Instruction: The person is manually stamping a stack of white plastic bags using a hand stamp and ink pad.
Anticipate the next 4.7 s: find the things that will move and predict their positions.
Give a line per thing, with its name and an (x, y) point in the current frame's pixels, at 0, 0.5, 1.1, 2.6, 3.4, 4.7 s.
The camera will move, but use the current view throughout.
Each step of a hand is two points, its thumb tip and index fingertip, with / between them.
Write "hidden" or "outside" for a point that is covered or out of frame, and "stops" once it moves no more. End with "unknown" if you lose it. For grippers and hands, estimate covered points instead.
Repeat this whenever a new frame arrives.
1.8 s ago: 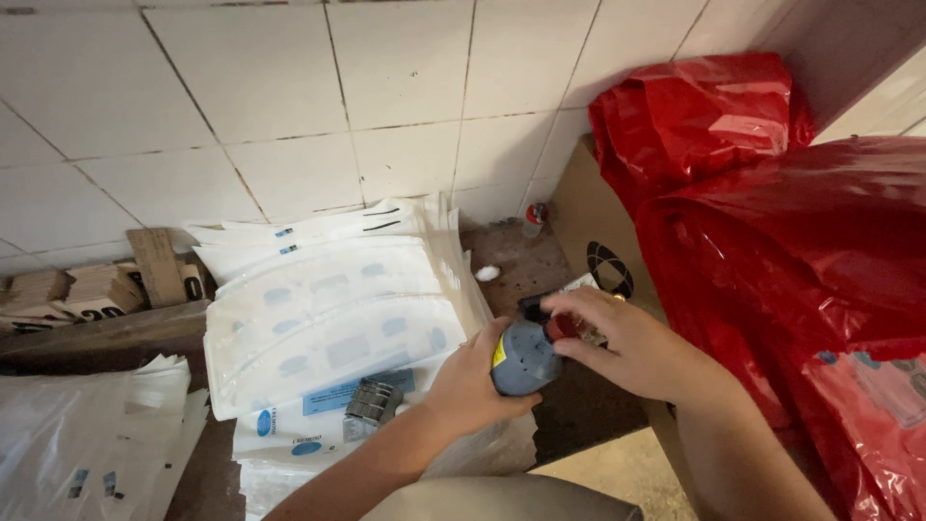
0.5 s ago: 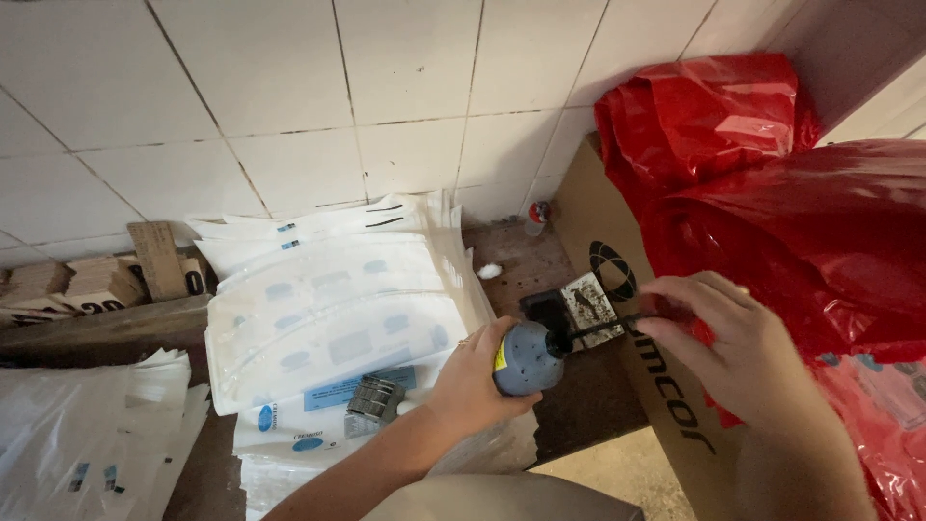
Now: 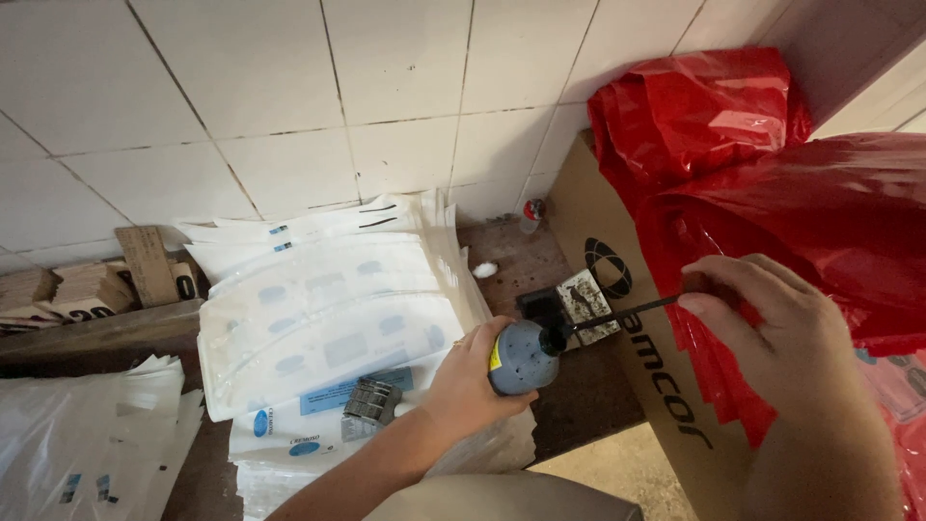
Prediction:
blue-grey ink bottle with yellow label: (519, 359) (518, 357) (511, 350) (508, 345) (469, 326) (395, 333)
red bottle cap with applicator stick: (700, 291) (672, 304) (682, 282) (648, 298) (628, 281) (590, 283)
left hand: (532, 399)/(511, 322) (531, 393)/(510, 322) (526, 387)/(500, 316) (521, 379)/(494, 312) (498, 357)/(447, 297) (442, 355)/(368, 307)
right hand: (689, 299)/(688, 273) (657, 326)/(664, 290) (669, 298)/(671, 266) (635, 322)/(639, 281) (621, 285)/(630, 268) (580, 286)/(589, 272)

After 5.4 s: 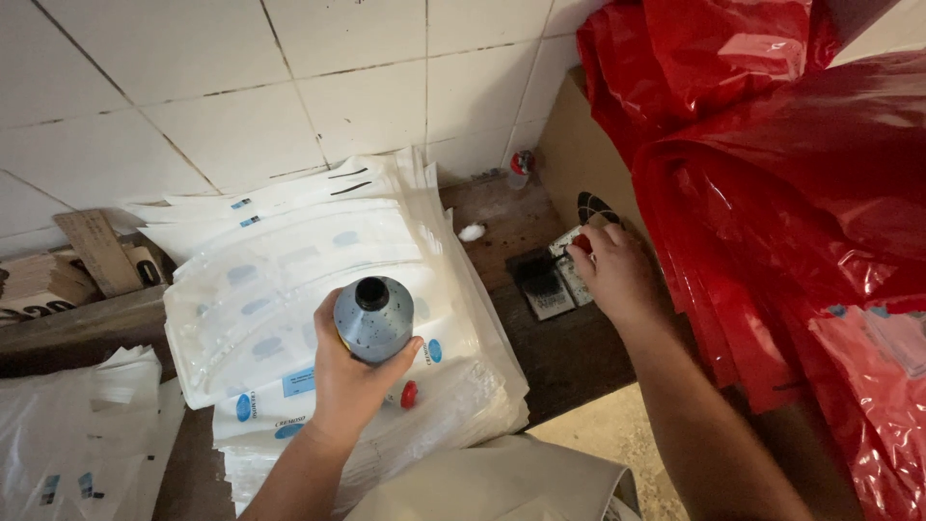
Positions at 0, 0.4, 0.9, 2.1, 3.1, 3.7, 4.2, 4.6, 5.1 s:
blue-grey ink bottle with yellow label: (373, 320) (378, 321) (423, 328) (457, 340) (462, 334) (463, 348) (466, 339) (467, 329) (472, 329)
red bottle cap with applicator stick: (582, 245) (580, 249) (628, 267) (477, 331) (495, 320) (486, 342) (491, 327) (498, 317) (499, 318)
left hand: (416, 345)/(345, 291) (419, 348)/(351, 291) (442, 363)/(386, 298) (461, 382)/(429, 314) (462, 391)/(439, 308) (459, 416)/(450, 321) (463, 402)/(445, 315) (463, 386)/(440, 305) (471, 386)/(447, 304)
right hand: (571, 249)/(584, 238) (573, 256)/(581, 246) (614, 280)/(622, 239) (484, 350)/(457, 319) (482, 348)/(481, 316) (485, 364)/(460, 335) (494, 351)/(472, 321) (493, 357)/(470, 284) (499, 344)/(487, 321)

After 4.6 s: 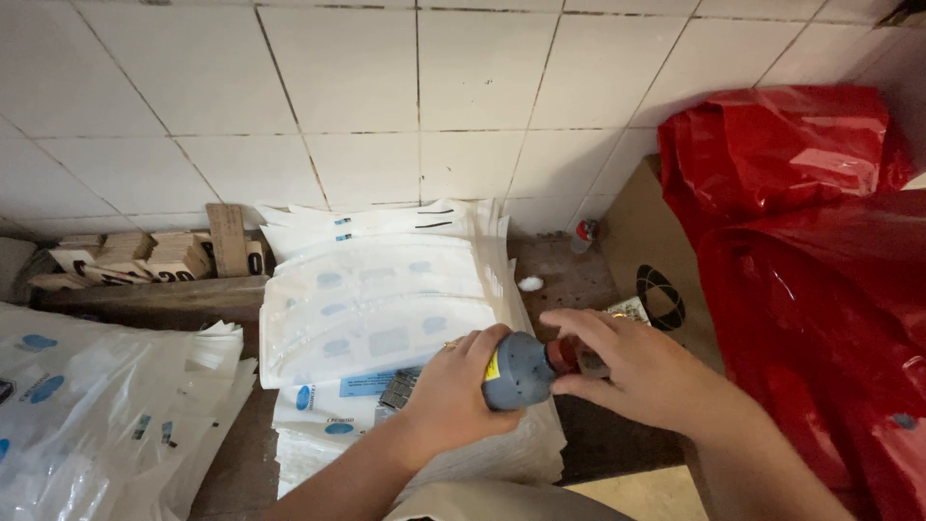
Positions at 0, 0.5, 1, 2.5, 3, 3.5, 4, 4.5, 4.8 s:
blue-grey ink bottle with yellow label: (517, 372) (521, 373) (512, 364) (563, 235) stops
red bottle cap with applicator stick: (563, 355) (566, 355) (553, 343) (582, 206) stops
metal hand stamp with red-topped handle: (399, 391) (399, 391) (399, 391) (398, 400) (530, 387) (590, 345) (589, 314) (596, 311) (593, 332)
left hand: (521, 413)/(512, 334) (528, 414)/(518, 335) (518, 399)/(504, 327) (375, 447)/(374, 425) (369, 459)/(372, 440) (222, 497)/(321, 475) outside/(341, 518) (369, 464)/(369, 436) (379, 460)/(383, 424)
right hand: (555, 389)/(544, 320) (565, 376)/(557, 353) (538, 357)/(558, 348) (429, 434)/(437, 408) (565, 369)/(581, 363) (618, 345)/(638, 322) (596, 315)/(605, 296) (601, 314)/(611, 295) (603, 336)/(615, 316)

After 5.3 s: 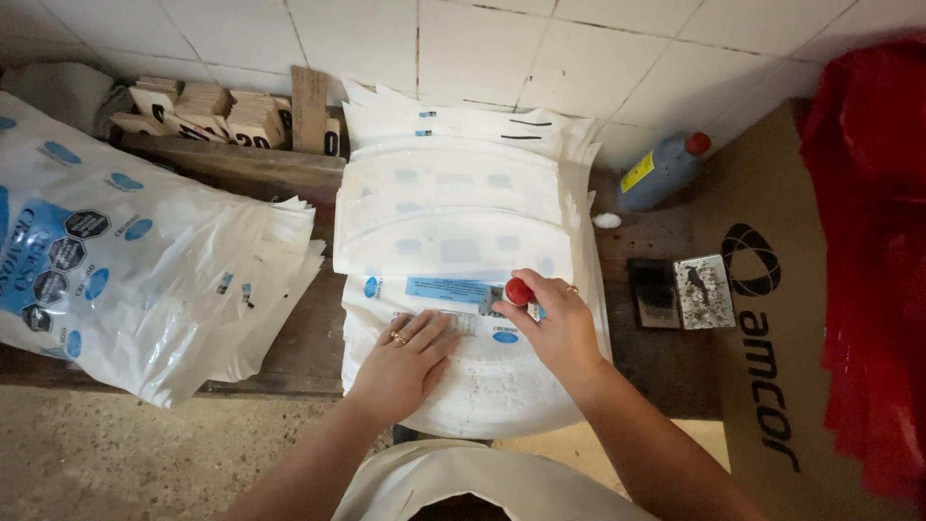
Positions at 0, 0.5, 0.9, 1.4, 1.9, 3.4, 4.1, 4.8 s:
metal hand stamp with red-topped handle: (508, 297) (509, 294) (586, 337) (577, 360) (507, 307) (541, 331) (528, 297) (589, 337)
bunch of white printed plastic bags: (463, 326) (463, 326) (460, 324) (464, 310) (478, 280) (479, 289) (480, 296) (482, 304)
left hand: (446, 364)/(458, 337) (446, 365)/(456, 340) (438, 344)/(443, 340) (438, 307)/(427, 309) (429, 308)/(445, 291) (452, 322)/(435, 318) (443, 359)/(453, 329) (447, 324)/(446, 319)
right hand: (498, 303)/(515, 270) (503, 299)/(527, 271) (599, 349)/(634, 323) (591, 370)/(615, 343) (492, 316)/(512, 288) (533, 342)/(560, 311) (528, 299)/(547, 274) (599, 346)/(624, 314)

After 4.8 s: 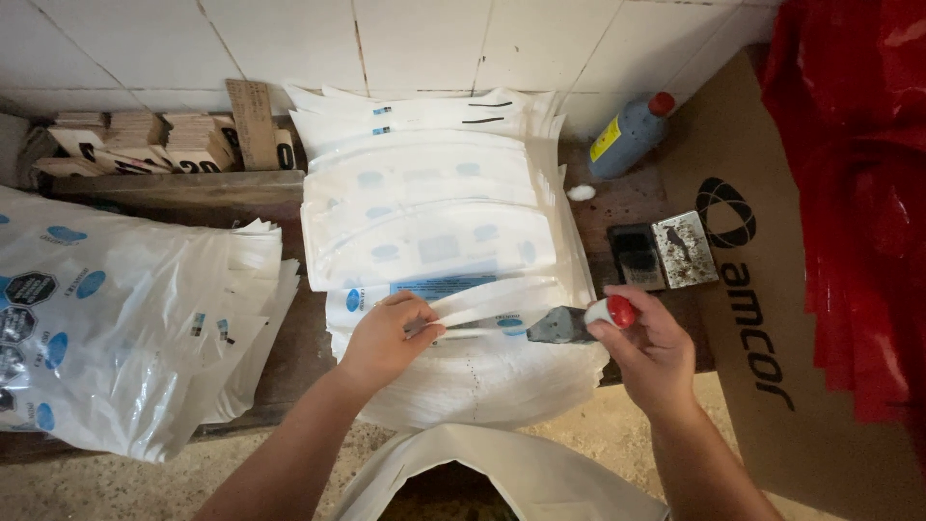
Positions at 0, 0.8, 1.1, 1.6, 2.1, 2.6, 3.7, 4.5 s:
metal hand stamp with red-topped handle: (582, 320) (544, 268) (572, 293) (566, 304) (520, 277) (586, 311) (552, 278) (567, 311)
bunch of white printed plastic bags: (470, 301) (468, 289) (469, 285) (475, 279) (468, 289) (468, 290) (470, 296) (477, 299)
left hand: (438, 329)/(436, 324) (440, 350)/(442, 328) (437, 327)/(429, 325) (443, 319)/(428, 322) (450, 365)/(448, 328) (440, 331)/(432, 326) (445, 366)/(446, 322) (446, 325)/(429, 329)
right hand: (593, 328)/(613, 292) (550, 266)/(567, 242) (589, 291)/(606, 265) (575, 314)/(598, 277) (520, 274)/(535, 246) (602, 313)/(616, 279) (560, 275)/(578, 247) (570, 323)/(595, 287)

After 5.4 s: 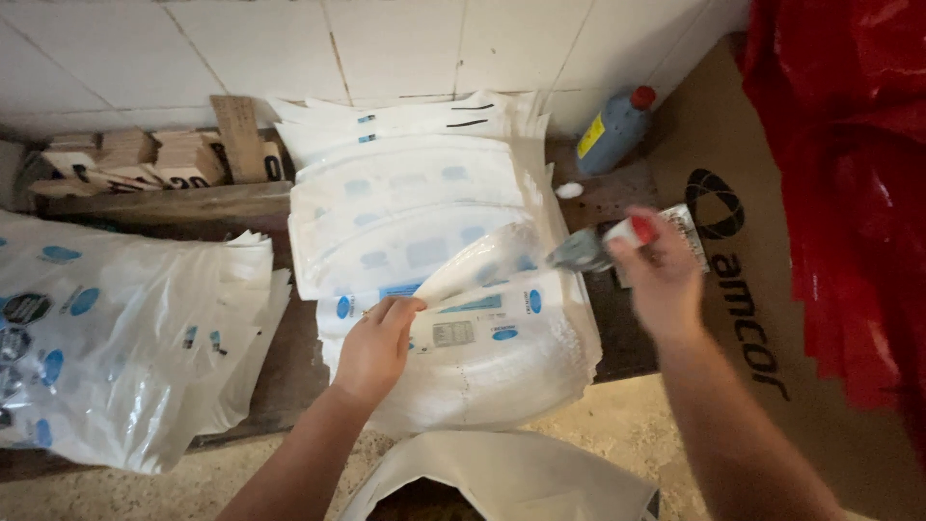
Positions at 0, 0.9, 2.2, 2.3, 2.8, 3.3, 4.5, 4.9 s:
metal hand stamp with red-topped handle: (600, 245) (669, 217) (535, 280) (559, 280) (574, 308) (504, 297) (584, 319) (497, 310)
bunch of white printed plastic bags: (463, 272) (467, 306) (457, 277) (457, 278) (461, 287) (446, 229) (430, 246) (430, 246)
white printed plastic bag: hidden hidden hidden hidden hidden (448, 330) (456, 315) (470, 282)
left hand: (408, 323)/(421, 311) (418, 358)/(427, 330) (406, 324)/(419, 313) (420, 344)/(424, 312) (403, 331)/(423, 320) (395, 225)/(403, 221) (428, 314)/(433, 313) (423, 320)/(436, 308)
right hand: (613, 243)/(630, 215) (669, 221)/(695, 196) (545, 283)/(567, 253) (576, 280)/(594, 250) (599, 299)/(606, 279) (516, 269)/(504, 253) (600, 311)/(605, 279) (488, 319)/(499, 287)

